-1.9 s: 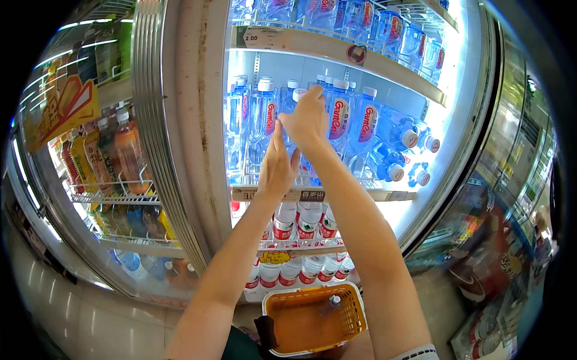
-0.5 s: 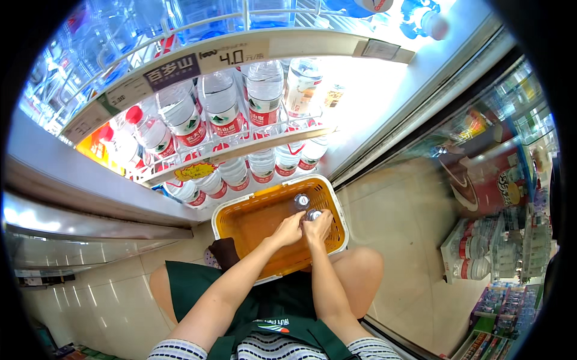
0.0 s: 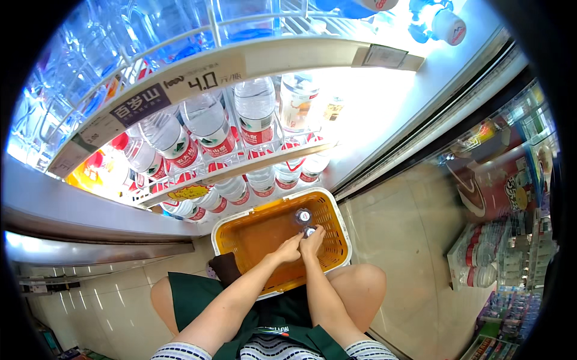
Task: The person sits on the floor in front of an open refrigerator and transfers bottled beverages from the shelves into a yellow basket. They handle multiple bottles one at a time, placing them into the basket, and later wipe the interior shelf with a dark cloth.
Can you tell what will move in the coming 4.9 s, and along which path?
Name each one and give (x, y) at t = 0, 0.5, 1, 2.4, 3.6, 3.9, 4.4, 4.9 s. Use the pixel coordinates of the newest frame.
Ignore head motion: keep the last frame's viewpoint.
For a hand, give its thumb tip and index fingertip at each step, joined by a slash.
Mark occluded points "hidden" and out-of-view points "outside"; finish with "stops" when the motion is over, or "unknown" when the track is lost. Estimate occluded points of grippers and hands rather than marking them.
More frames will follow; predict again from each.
clear blue Ganten water bottle: (99, 2) (99, 2) (99, 2) hidden (312, 251) stops
left hand: (298, 250)/(302, 231) (281, 211)/(282, 182) unknown
right hand: (303, 233)/(316, 225) (285, 192)/(302, 174) unknown

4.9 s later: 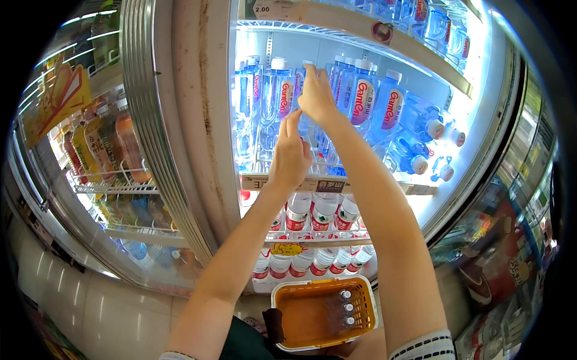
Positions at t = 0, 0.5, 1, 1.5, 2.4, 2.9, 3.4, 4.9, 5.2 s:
clear blue Ganten water bottle: (303, 90) (307, 93) (303, 121) (404, 207) (329, 303) stops
clear blue Ganten water bottle: (276, 103) (276, 103) (276, 103) (276, 103) (276, 103) (276, 103) (276, 103) (373, 222) (337, 283)
left hand: (296, 139)/(299, 112) (296, 136)/(298, 114) (305, 137)/(290, 109) (386, 227)/(388, 176) (318, 313)/(324, 297) (318, 319)/(325, 304) (319, 253)/(330, 232) (356, 241)/(341, 211) (335, 301)/(326, 277)
right hand: (303, 91)/(305, 67) (298, 82)/(309, 60) (302, 118)/(300, 92) (405, 228)/(430, 192) (324, 304)/(329, 295) (325, 304)/(326, 300) (327, 244)/(328, 228) (365, 236)/(391, 194) (331, 288)/(342, 270)

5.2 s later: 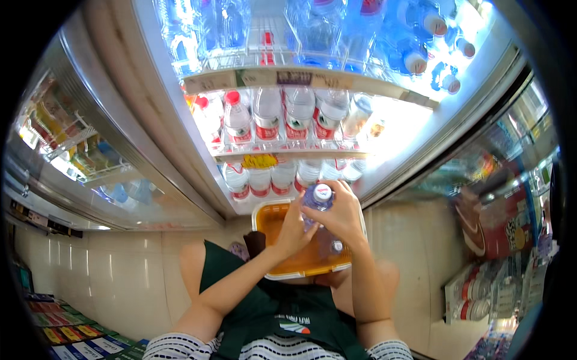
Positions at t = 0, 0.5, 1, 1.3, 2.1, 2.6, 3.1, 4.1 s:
clear blue Ganten water bottle: (316, 202) (312, 241) (316, 244) (319, 236) (319, 242) stops
clear blue Ganten water bottle: outside outside outside outside outside outside outside (307, 242)
left hand: (317, 223)/(306, 195) (299, 256)/(301, 237) (306, 265)/(313, 247) (313, 245)/(318, 225) (234, 28)/(222, 2) (243, 23)/(207, 3) (270, 12)/outside (304, 256)/(302, 235)
right hand: (308, 208)/(322, 186) (309, 244)/(316, 232) (318, 245)/(319, 240) (317, 230)/(319, 224) outside outside outside (305, 248)/(312, 233)

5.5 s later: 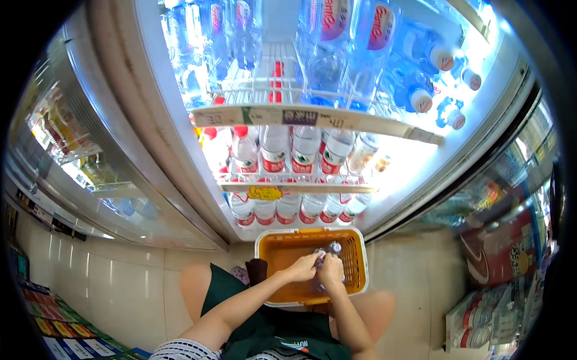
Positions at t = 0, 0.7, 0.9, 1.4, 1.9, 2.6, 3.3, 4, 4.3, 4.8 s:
clear blue Ganten water bottle: (322, 273) (323, 285) stops
clear blue Ganten water bottle: (245, 31) (245, 31) (245, 31) (247, 26) (340, 29) (301, 251) (300, 261) (303, 257) stops
left hand: (313, 267)/(321, 252) (245, 65)/(241, 41) (244, 64)/(235, 41) (252, 54)/(221, 35) (317, 73)/(282, 1) (296, 261)/(297, 240) (292, 269)/(292, 254) (300, 203)/(306, 189) (253, 68)/(262, 50) (242, 58)/(241, 40)
right hand: (319, 264)/(324, 259) (248, 24)/(269, 11) (240, 17)/(275, 3) (237, 35)/(253, 10) (299, 63)/outside (300, 254)/(307, 239) (303, 263)/(303, 251) (306, 204)/(307, 185) (273, 66)/(271, 42) (245, 13)/outside

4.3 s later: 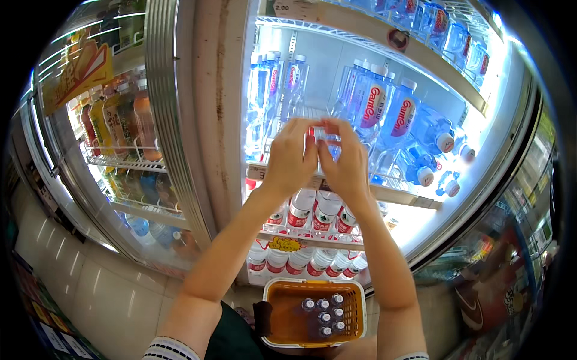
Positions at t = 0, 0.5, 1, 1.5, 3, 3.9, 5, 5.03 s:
clear blue Ganten water bottle: (296, 83) (296, 83) (295, 86) (328, 119) (305, 322) stops
clear blue Ganten water bottle: hidden hidden hidden (262, 104) (262, 104) (262, 104) (376, 213) (371, 224)
left hand: (308, 141)/(317, 127) (292, 125)/(294, 109) (298, 125)/(291, 106) (324, 139)/(313, 96) (294, 334)/(297, 319) (284, 138)/(271, 111) (345, 240)/(336, 196) (344, 251)/(335, 208)
right hand: (322, 142)/(325, 122) (293, 78)/(306, 57) (293, 83)/(305, 58) (321, 130)/(327, 95) (303, 322)/(304, 316) (269, 88)/(292, 69) (369, 223)/(390, 184) (365, 235)/(385, 196)

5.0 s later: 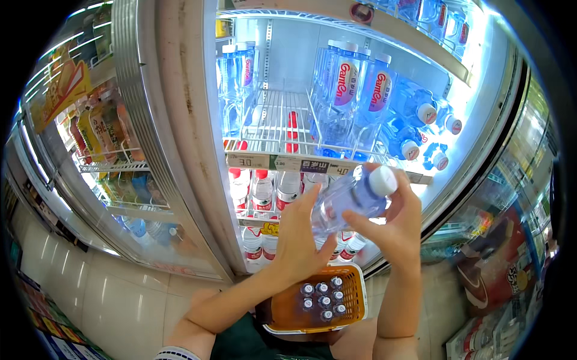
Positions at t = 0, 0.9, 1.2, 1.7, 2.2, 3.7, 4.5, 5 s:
clear blue Ganten water bottle: (350, 201) (289, 293) (288, 294) (293, 294) stops
clear blue Ganten water bottle: (231, 90) (231, 90) (231, 90) (231, 90) (231, 90) (355, 135) (300, 309) (305, 320)
left hand: (331, 231)/(316, 187) (283, 301)/(284, 288) (282, 303)/(282, 290) (289, 302)/(289, 290) (285, 203)/(287, 178) (324, 165)/(312, 118) (293, 320)/(298, 304) (296, 327)/(299, 315)
right hand: (347, 212)/(367, 171) (288, 297)/(293, 283) (288, 297)/(288, 287) (291, 293)/(291, 287) (301, 204)/(302, 191) (328, 141)/(362, 106) (297, 315)/(305, 300) (307, 318)/(311, 313)

